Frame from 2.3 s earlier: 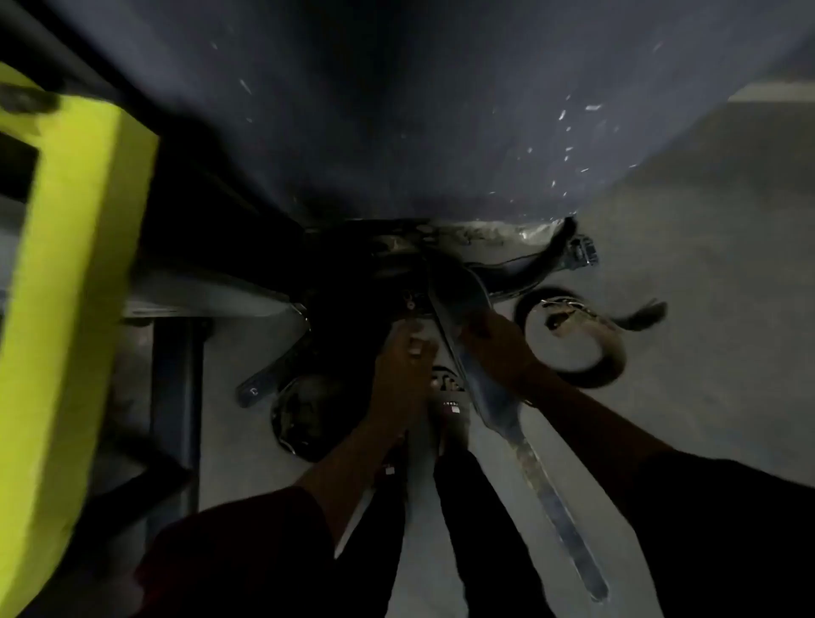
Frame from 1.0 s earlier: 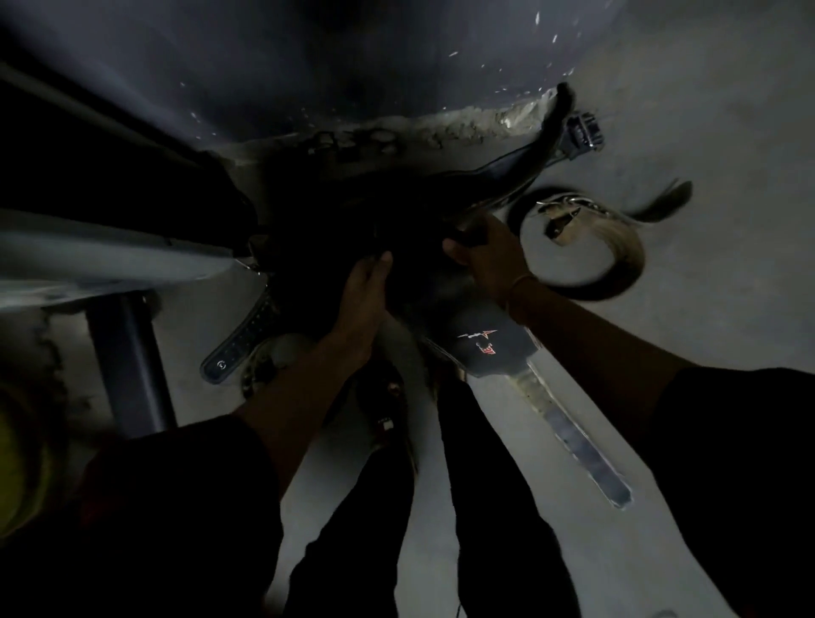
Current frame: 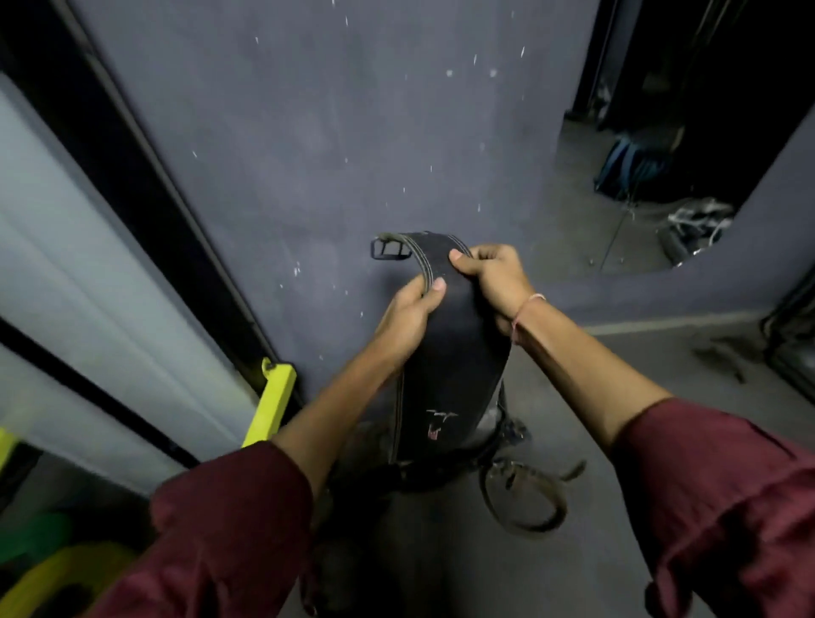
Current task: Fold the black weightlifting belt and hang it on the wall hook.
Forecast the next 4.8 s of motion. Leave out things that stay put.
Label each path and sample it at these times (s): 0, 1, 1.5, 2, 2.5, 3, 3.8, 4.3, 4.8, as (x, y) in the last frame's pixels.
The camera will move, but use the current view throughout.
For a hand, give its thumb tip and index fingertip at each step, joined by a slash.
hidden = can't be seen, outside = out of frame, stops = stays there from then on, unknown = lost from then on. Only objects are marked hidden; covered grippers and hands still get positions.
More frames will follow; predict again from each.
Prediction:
black leather weightlifting belt with red logo: (443, 401) (380, 305) (321, 246) (318, 245) (374, 224) (370, 233) (361, 70) (361, 92) (347, 58)
left hand: (438, 280)/(448, 274) outside outside outside outside outside outside outside outside
right hand: (445, 256)/(454, 270) outside outside (338, 12)/(356, 45) outside (418, 54)/(429, 37) outside outside (380, 107)/(403, 51)

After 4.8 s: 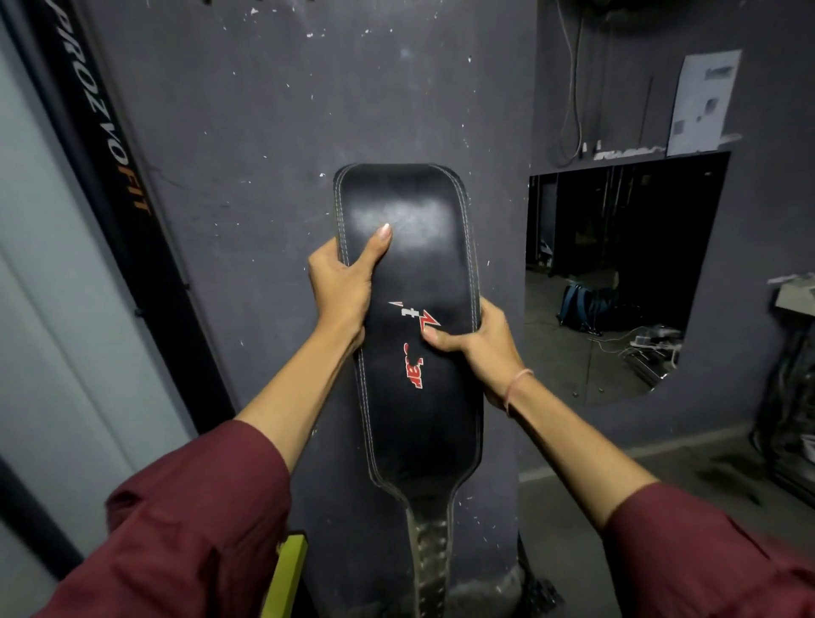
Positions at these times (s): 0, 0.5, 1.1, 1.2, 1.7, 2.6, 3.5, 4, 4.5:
black leather weightlifting belt with red logo: (415, 329) (434, 299) (455, 321) (459, 321) (435, 310) (436, 335) (435, 375) (472, 392) (455, 414)
left hand: (388, 230)/(384, 238) (439, 372)/(421, 346) (449, 292)/(431, 288) (447, 281)/(431, 278) (412, 268)/(400, 274) (404, 265)/(386, 276) (400, 293)/(397, 286) (423, 228)/(405, 252) (440, 253)/(426, 279)
right hand: (424, 339)/(434, 306) (439, 288)/(450, 258) (462, 280)/(474, 257) (463, 277)/(478, 257) (454, 434)/(460, 400) (445, 327)/(462, 279) (441, 291)/(456, 241) (467, 305)/(469, 276) (463, 271)/(457, 262)

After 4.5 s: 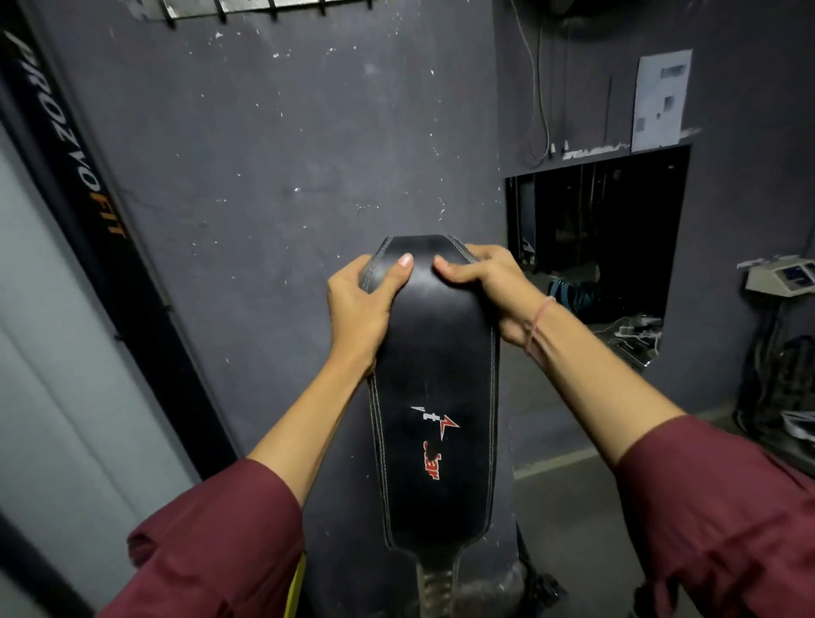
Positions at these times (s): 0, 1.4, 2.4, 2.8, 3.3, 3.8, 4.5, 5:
black leather weightlifting belt with red logo: (434, 414) (432, 498) (460, 501) (467, 505) (460, 495) (436, 454) (401, 294) (395, 212)
left hand: (409, 260)/(399, 286) (407, 235)/(410, 261) (444, 388)/(428, 387) (395, 238)/(416, 273) (428, 222)/(442, 230) (372, 222)/(389, 239) (355, 76)/(370, 101) outside
right hand: (433, 276)/(427, 268) (431, 192)/(423, 210) (418, 241)/(408, 256) (439, 282)/(430, 292) (465, 219)/(443, 237) (431, 212)/(423, 231) (404, 78)/(394, 88) outside/(389, 1)

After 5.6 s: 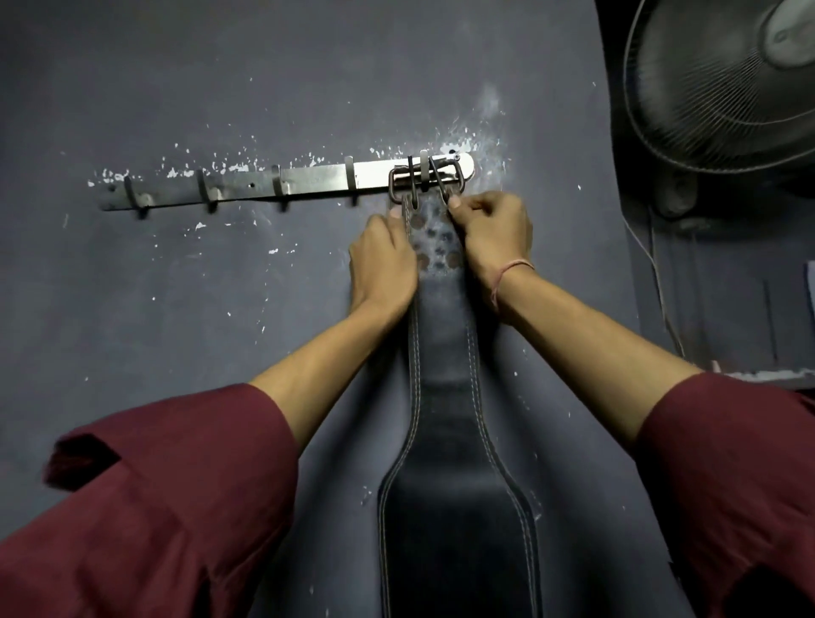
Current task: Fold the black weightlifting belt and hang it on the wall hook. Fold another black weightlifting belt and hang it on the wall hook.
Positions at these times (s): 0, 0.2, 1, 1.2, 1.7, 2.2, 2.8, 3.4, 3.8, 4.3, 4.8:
black leather weightlifting belt with red logo: (458, 548) (470, 617) stops
left hand: (389, 209)/(401, 240) (393, 285)/(394, 308) outside outside unknown
right hand: (449, 198)/(452, 215) (470, 297)/(486, 282) outside unknown

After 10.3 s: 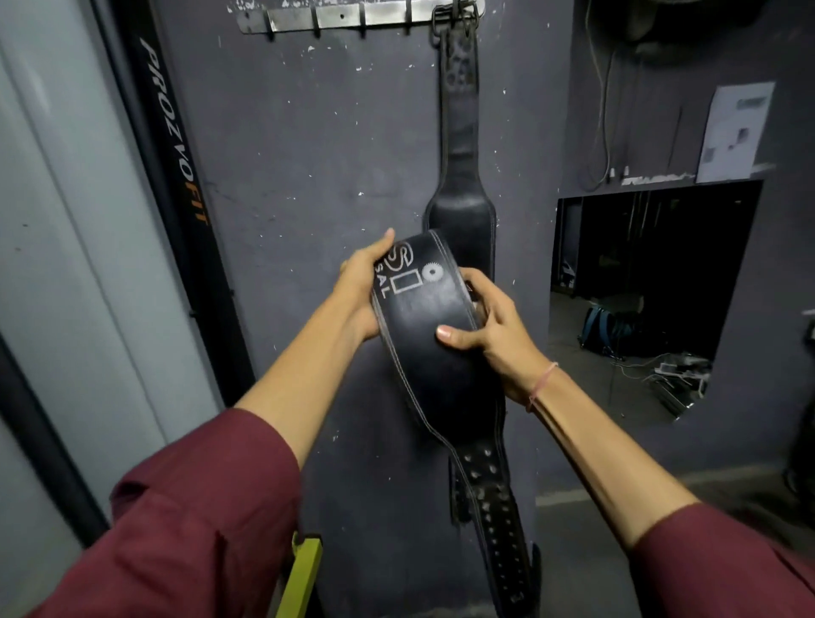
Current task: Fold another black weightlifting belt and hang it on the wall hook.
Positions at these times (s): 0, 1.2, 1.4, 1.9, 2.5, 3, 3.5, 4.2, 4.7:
black USI Universal weightlifting belt: (427, 312) (449, 345) (448, 360) (467, 391) (438, 408) (468, 457) (489, 521) (440, 550) (480, 515)
left hand: (403, 237)/(419, 263) (423, 289)/(430, 292) (400, 291)/(425, 309) (426, 280)/(430, 265) (408, 262)/(410, 291) (428, 268)/(452, 292) (441, 271)/(446, 303) (437, 296)/(441, 322) (465, 363)/(475, 382)
right hand: (436, 338)/(441, 288) (448, 286)/(437, 285) (439, 315)/(440, 295) (459, 307)/(452, 306) (446, 338)/(445, 306) (452, 334)/(453, 288) (473, 337)/(474, 345) (466, 272)/(452, 273) (484, 256)/(473, 245)

